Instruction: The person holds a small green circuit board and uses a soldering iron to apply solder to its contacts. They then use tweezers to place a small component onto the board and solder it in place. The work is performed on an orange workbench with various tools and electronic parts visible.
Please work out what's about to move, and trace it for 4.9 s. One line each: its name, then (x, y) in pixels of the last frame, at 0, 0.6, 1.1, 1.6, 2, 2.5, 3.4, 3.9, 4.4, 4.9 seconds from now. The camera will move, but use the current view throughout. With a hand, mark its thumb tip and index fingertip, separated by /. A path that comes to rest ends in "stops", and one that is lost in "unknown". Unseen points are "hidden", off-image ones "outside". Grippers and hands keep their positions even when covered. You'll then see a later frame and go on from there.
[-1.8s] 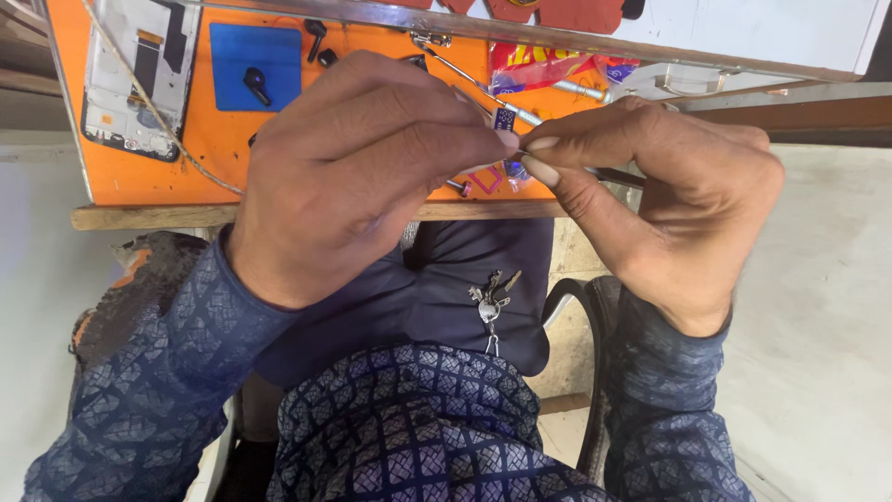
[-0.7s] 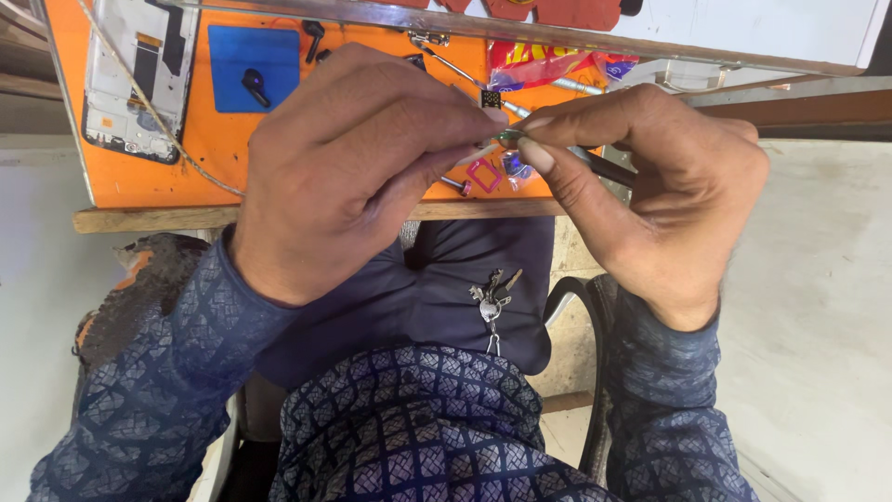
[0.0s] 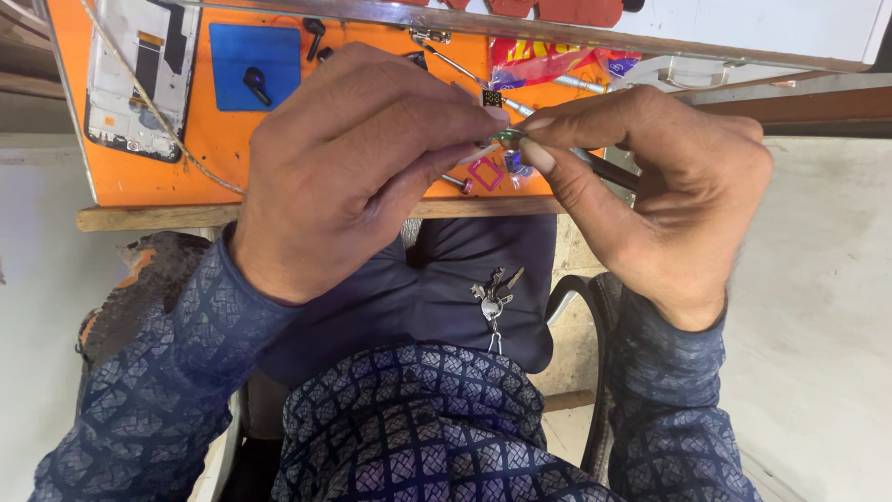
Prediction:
small green circuit board: (509, 137) (507, 143) (503, 151) (495, 150) (485, 150) (449, 120) (410, 76) (404, 23) (405, 24) (465, 82)
silver utility knife: (583, 158) (579, 160) (575, 160) (572, 161) (560, 158) hidden hidden (476, 157) stops
left hand: (467, 154)/(476, 125) (453, 160)/(475, 134) (452, 157)/(479, 137) (461, 157)/(477, 134) (451, 155)/(470, 129) (449, 151)/(459, 105) (400, 97)/(411, 36) (369, 71)/outside (392, 88)/outside (428, 116)/(429, 19)
right hand: (542, 140)/(556, 134) (543, 144)/(547, 139) (531, 154)/(540, 149) (524, 152)/(532, 149) (516, 156)/(530, 145) (490, 129)/(494, 115) (465, 142)/(456, 124) (413, 45)/outside (394, 66)/outside (462, 102)/(463, 58)

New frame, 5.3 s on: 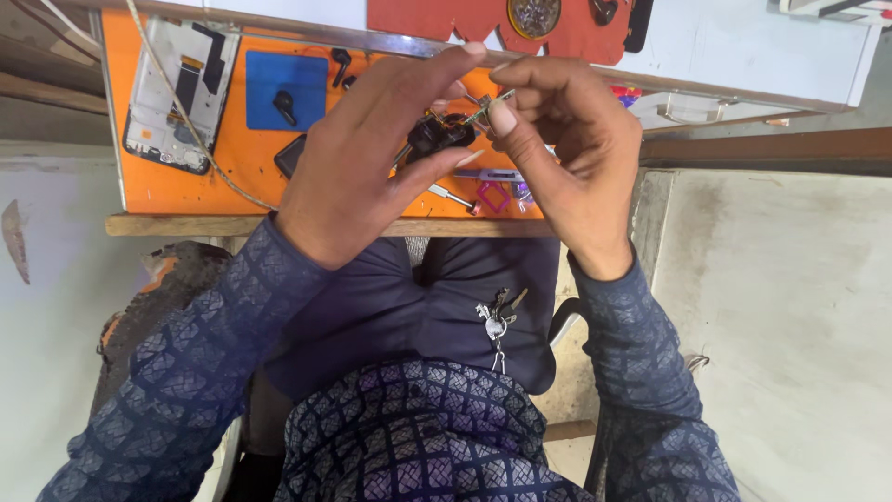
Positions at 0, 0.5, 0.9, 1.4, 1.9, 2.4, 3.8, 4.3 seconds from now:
left hand: (469, 162)/(463, 65) (485, 171)/(478, 75) (479, 148)/(480, 117) (469, 142)/(464, 123) (467, 145)/(460, 129) (462, 144)/(460, 129) (457, 141)/(456, 124) (452, 134)/(453, 114)
right hand: (498, 116)/(507, 81) (517, 108)/(515, 86) (523, 106)/(522, 88) (499, 138)/(509, 81) (493, 144)/(499, 87) (487, 141)/(501, 93) (482, 140)/(494, 93) (483, 157)/(498, 97)

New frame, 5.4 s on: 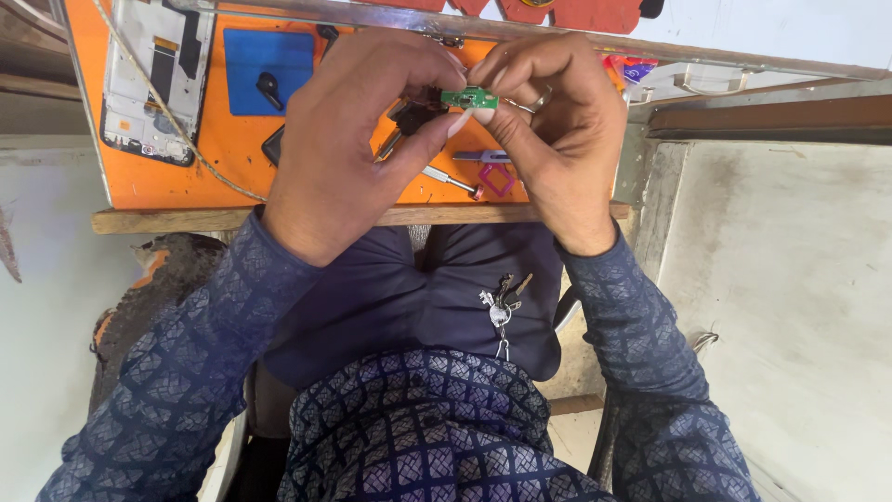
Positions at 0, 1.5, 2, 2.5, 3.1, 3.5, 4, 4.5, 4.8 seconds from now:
small green circuit board: (468, 99) outside outside (381, 18) (380, 51) (401, 153) (409, 151) (416, 149) (410, 134)
black soldering iron: hidden hidden hidden hidden (556, 81) (528, 210) (524, 227) (507, 224) (500, 215)
left hand: (458, 117)/(448, 79) outside outside (380, 42)/(364, 30) (362, 77)/(343, 69) (390, 172)/(380, 158) (389, 178)/(399, 149) (404, 165)/(398, 151) (403, 153)/(391, 146)

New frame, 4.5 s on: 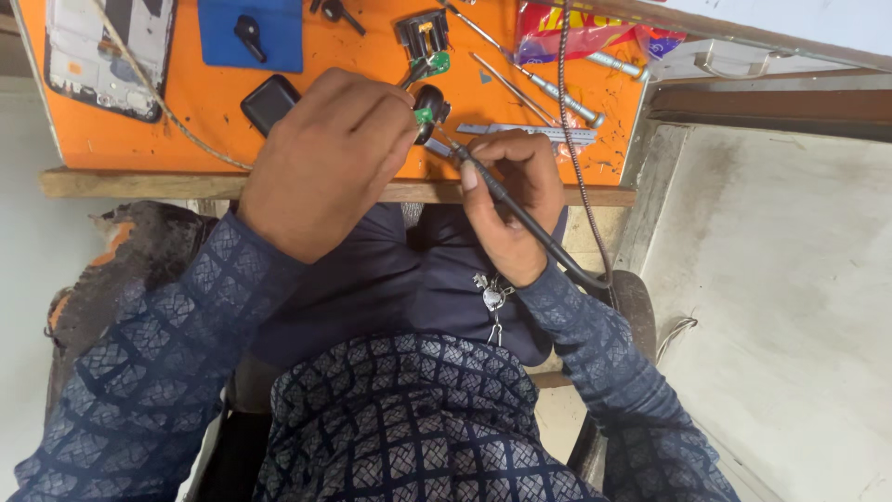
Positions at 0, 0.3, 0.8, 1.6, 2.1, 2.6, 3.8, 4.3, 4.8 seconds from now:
small green circuit board: (422, 120) (417, 101) (416, 101) (420, 104) (422, 103) (420, 102) (425, 100) (424, 99) (433, 108)
black soldering iron: (516, 209) (509, 200) (496, 200) (495, 200) (496, 201) (494, 199) (507, 200) (515, 200) (503, 168)
right hand: (471, 170)/(489, 155) (469, 155)/(494, 146) (458, 160)/(482, 154) (454, 161)/(479, 152) (455, 161)/(480, 154) (454, 160)/(479, 152) (463, 150)/(487, 147) (471, 146)/(492, 140) (454, 121)/(459, 98)

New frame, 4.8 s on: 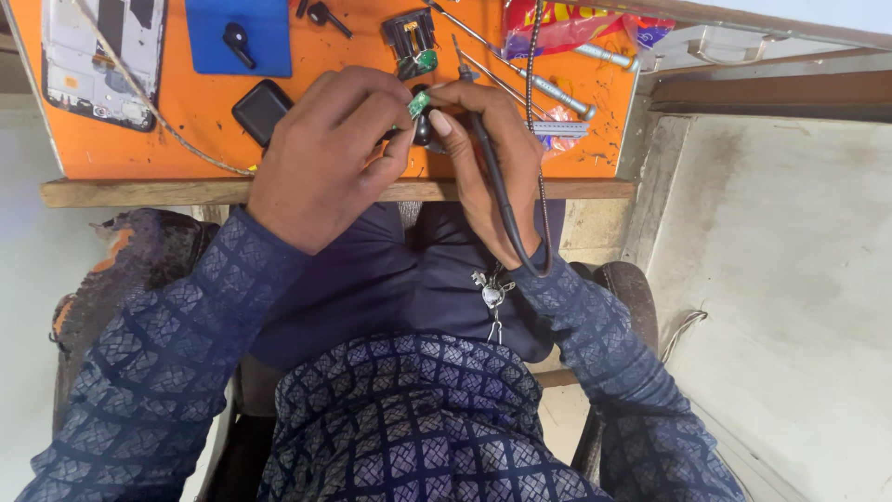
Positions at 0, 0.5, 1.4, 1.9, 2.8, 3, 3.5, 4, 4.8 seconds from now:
small green circuit board: (418, 103) (422, 112) (420, 121) (405, 117) (397, 125) stops
black soldering iron: (491, 162) (503, 160) (506, 164) (504, 169) (517, 168) stops
right hand: (440, 116)/(444, 93) (438, 116)/(452, 103) (437, 125)/(459, 114) (447, 124)/(456, 99) (451, 136)/(458, 134) (450, 135)/(457, 136) (452, 138)/(459, 136) (453, 136)/(459, 135) (449, 145)/(452, 138)

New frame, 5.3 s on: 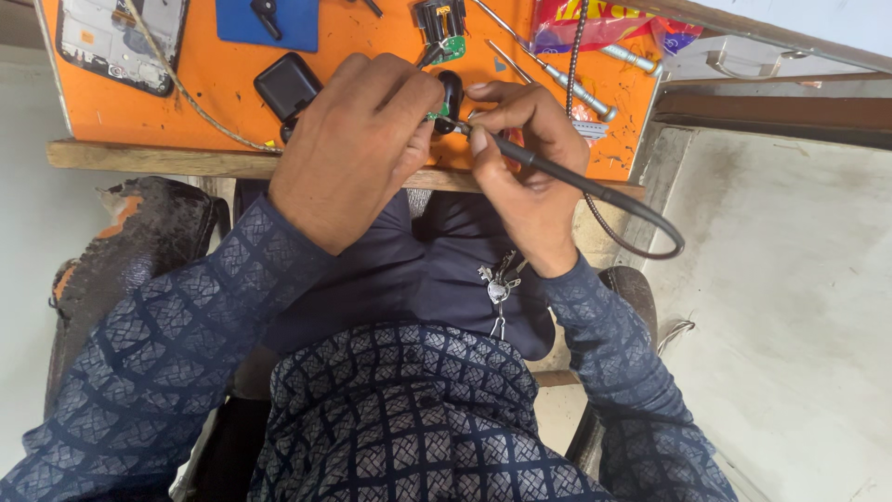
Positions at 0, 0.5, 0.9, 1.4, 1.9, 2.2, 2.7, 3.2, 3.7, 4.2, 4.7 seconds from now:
black soldering iron: (552, 169) (549, 178) (548, 180) (542, 187) (560, 182) (541, 174) (542, 171) (562, 215) (541, 209) (538, 215) (556, 215)
left hand: (429, 127)/(435, 92) (431, 127)/(433, 99) (433, 131)/(435, 95) (431, 133)/(435, 96) (429, 126)/(421, 107) (434, 125)/(430, 100) (436, 133)/(438, 104) (431, 134)/(426, 106) stops
right hand: (480, 137)/(486, 131) (477, 141)/(488, 133) (478, 144)/(489, 134) (475, 145)/(490, 139) (497, 127)/(503, 115) (476, 113)/(480, 87) (464, 122)/(477, 100) (515, 147)/(505, 117) (483, 149)/(494, 146) (478, 149)/(491, 148) (508, 143)/(515, 142)

